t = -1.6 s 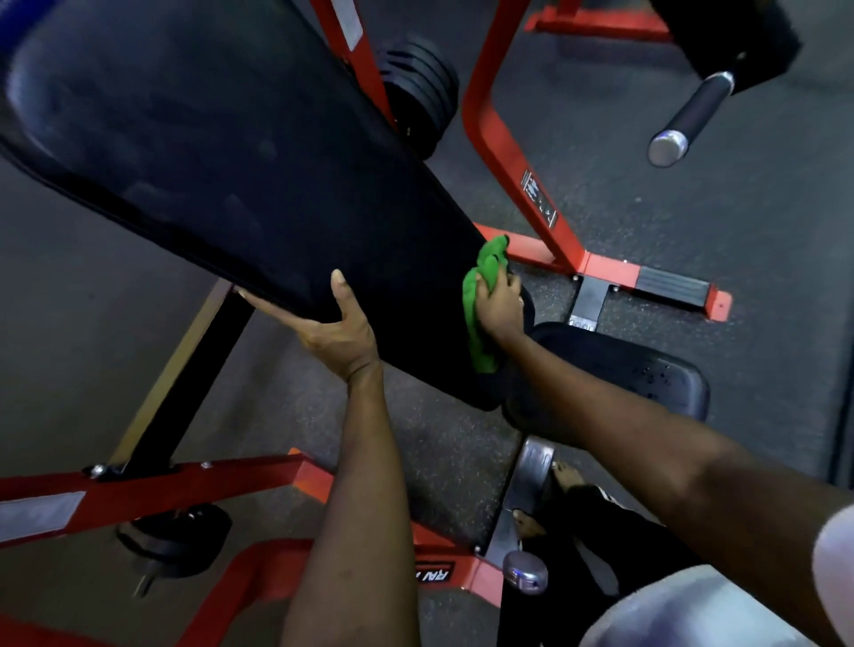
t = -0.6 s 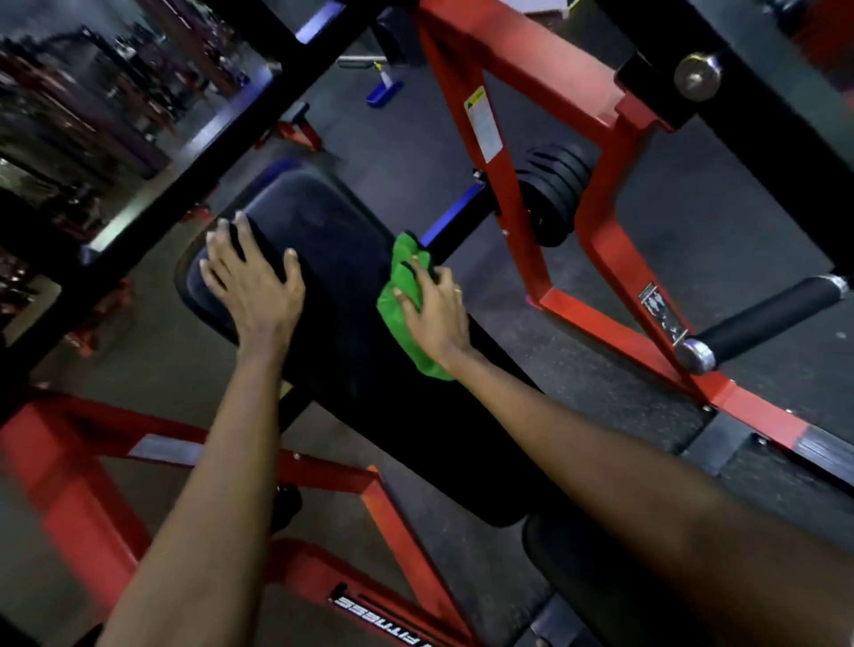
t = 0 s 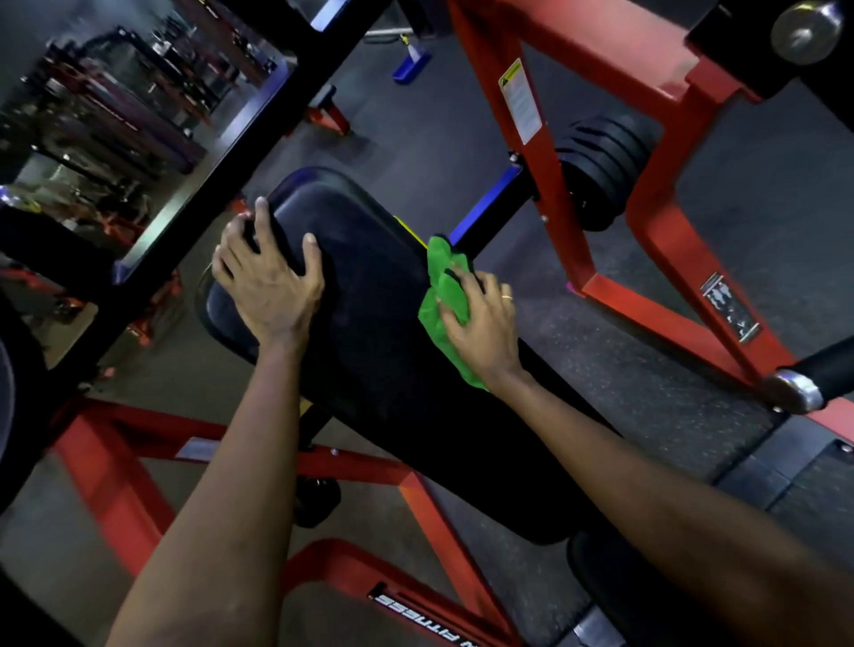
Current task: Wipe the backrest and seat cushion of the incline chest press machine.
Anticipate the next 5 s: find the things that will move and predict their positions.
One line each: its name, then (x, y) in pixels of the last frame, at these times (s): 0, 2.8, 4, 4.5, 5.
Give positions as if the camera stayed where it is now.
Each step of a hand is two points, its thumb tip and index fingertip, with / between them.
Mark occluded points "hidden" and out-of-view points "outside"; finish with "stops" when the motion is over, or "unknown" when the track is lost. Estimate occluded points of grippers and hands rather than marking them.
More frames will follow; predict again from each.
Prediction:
green cleaning cloth: (446, 307) (518, 482) (465, 420) (564, 467) (611, 485)
left hand: (306, 237)/(255, 205) (380, 419)/(348, 422) (389, 429)/(353, 418) (392, 430)/(375, 425) (433, 451)/(409, 448)
right hand: (444, 305)/(455, 271) (519, 475)/(555, 463) (468, 427)/(464, 386) (558, 454)/(582, 430) (612, 464)/(625, 457)

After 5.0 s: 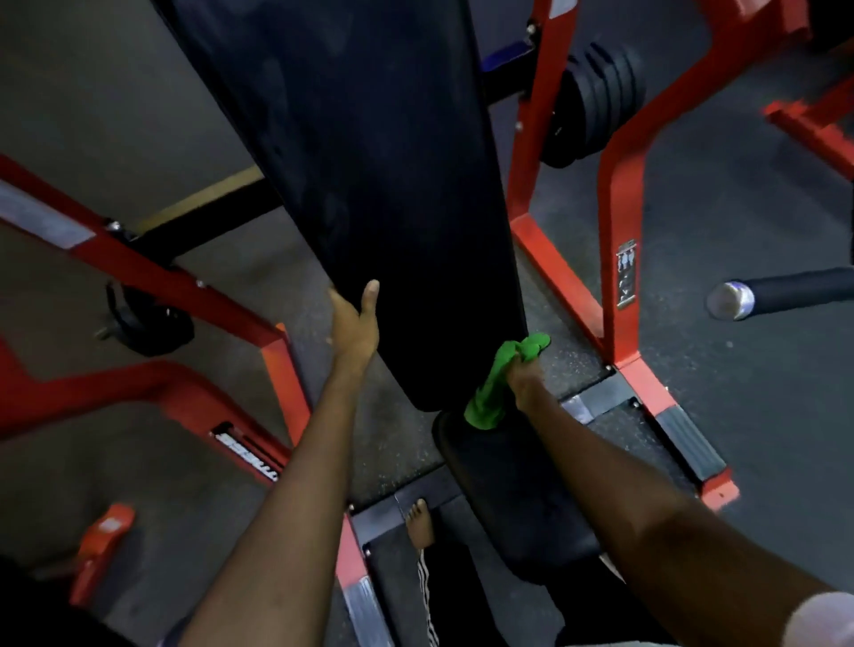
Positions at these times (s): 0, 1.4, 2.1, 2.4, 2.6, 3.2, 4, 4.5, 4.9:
green cleaning cloth: (500, 375) (517, 436) (495, 412) (496, 409) (516, 403) (548, 431) (498, 432) (472, 431) (498, 418)
left hand: (369, 279)/(334, 273) (483, 488)/(457, 493) (479, 485)/(453, 491) (480, 484)/(455, 492) (480, 484)/(456, 491) (481, 483)/(458, 493) (480, 488)/(458, 499) (491, 503)/(469, 515) (490, 501)/(470, 513)
right hand: (511, 356)/(519, 356) (531, 441)/(515, 419) (494, 423)/(490, 400) (469, 436)/(467, 415) (508, 406)/(507, 381) (540, 433)/(539, 401) (470, 465)/(458, 433) (453, 453)/(439, 438) (491, 427)/(485, 402)

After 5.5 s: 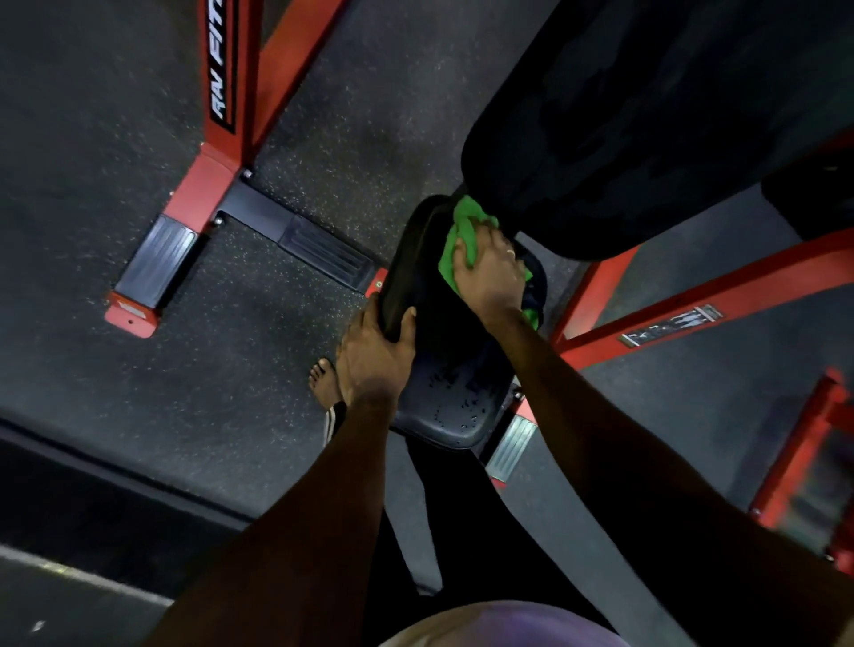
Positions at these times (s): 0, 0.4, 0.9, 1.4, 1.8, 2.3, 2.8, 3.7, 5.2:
green cleaning cloth: (478, 253) (511, 280) (469, 252) (494, 263) (525, 291) (522, 334) (507, 379) (421, 341) (419, 394)
left hand: (410, 310)/(372, 296) (408, 311)/(370, 296) (407, 311)/(372, 299) (408, 307)/(374, 294) (410, 310)/(374, 295) (411, 312)/(376, 296) (412, 292)/(394, 274) (451, 225)/(452, 198) (433, 242)/(419, 204)
right hand: (467, 253)/(484, 236) (490, 265)/(502, 248) (438, 249)/(448, 216) (481, 263)/(490, 237) (514, 299)/(535, 278) (513, 325)/(540, 307) (492, 352)/(521, 335) (377, 299)/(394, 272) (387, 352)/(419, 332)

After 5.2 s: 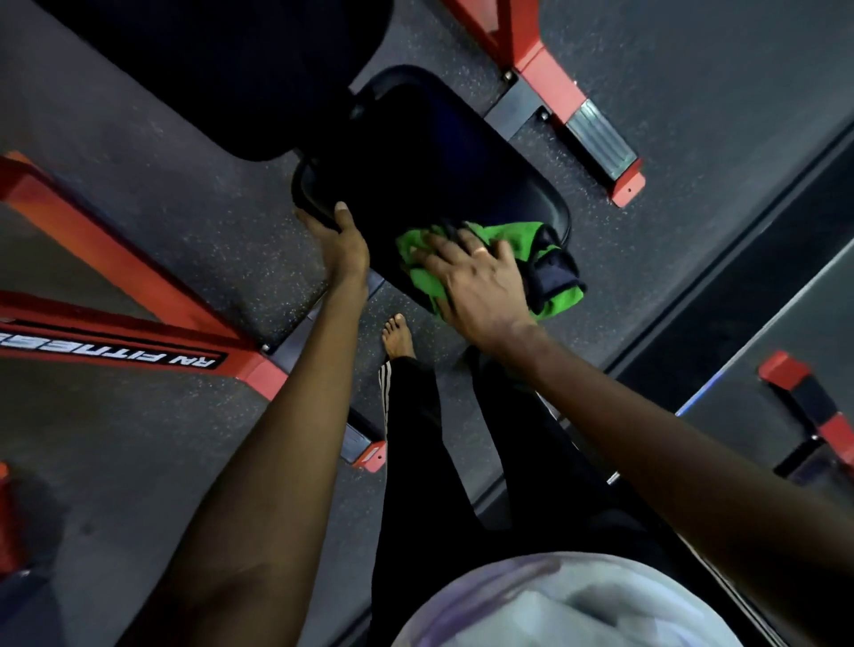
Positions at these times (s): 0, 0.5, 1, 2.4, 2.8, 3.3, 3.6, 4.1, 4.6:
green cleaning cloth: (494, 267) (515, 260) (536, 253) (521, 166) (466, 124) (432, 109) (368, 167) (436, 128) (546, 222)

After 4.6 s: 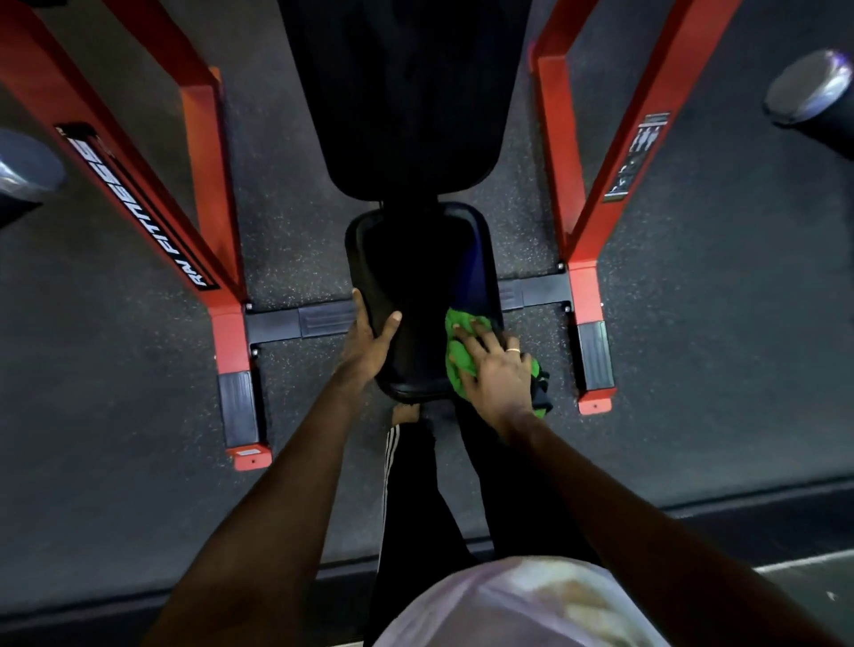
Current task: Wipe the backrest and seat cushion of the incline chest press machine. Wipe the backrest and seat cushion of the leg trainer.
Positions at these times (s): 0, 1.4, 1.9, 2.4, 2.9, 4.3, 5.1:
green cleaning cloth: (483, 360) outside outside hidden hidden outside outside
left hand: (399, 313)/(358, 293) (758, 371)/(746, 327) outside unknown
right hand: (458, 375)/(454, 335) outside outside unknown

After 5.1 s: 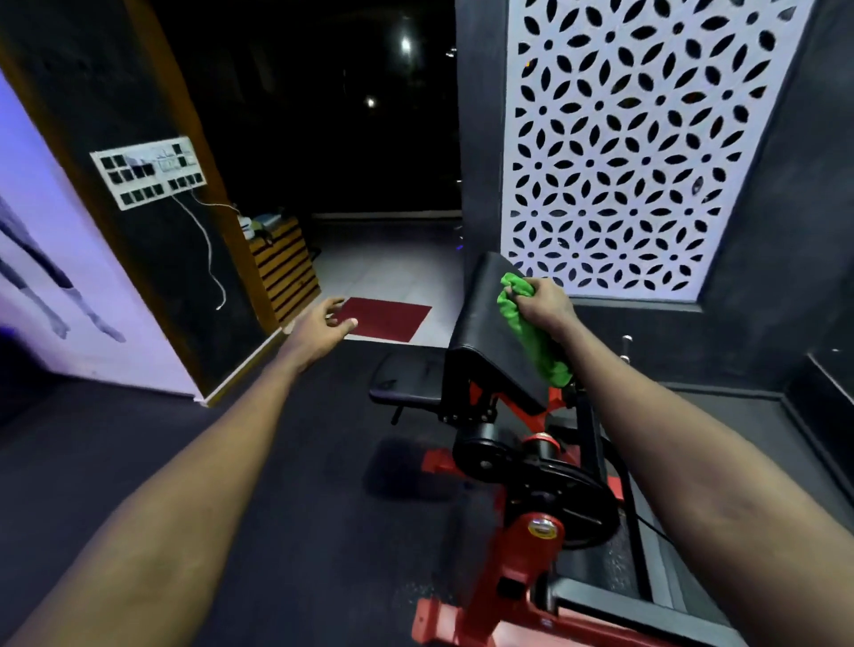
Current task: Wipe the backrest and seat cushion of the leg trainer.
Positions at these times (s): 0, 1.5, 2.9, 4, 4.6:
green cleaning cloth: (531, 331) (481, 321) (487, 310) (499, 297) (507, 301)
left hand: (356, 325)/(345, 302) (454, 269)/(462, 265) (501, 263)/(510, 269) (525, 281)/(530, 289) (541, 294)/(540, 304)
right hand: (505, 291)/(509, 294) (471, 304)/(480, 303) (498, 293)/(505, 302) (514, 287)/(518, 296) (524, 291)/(529, 305)

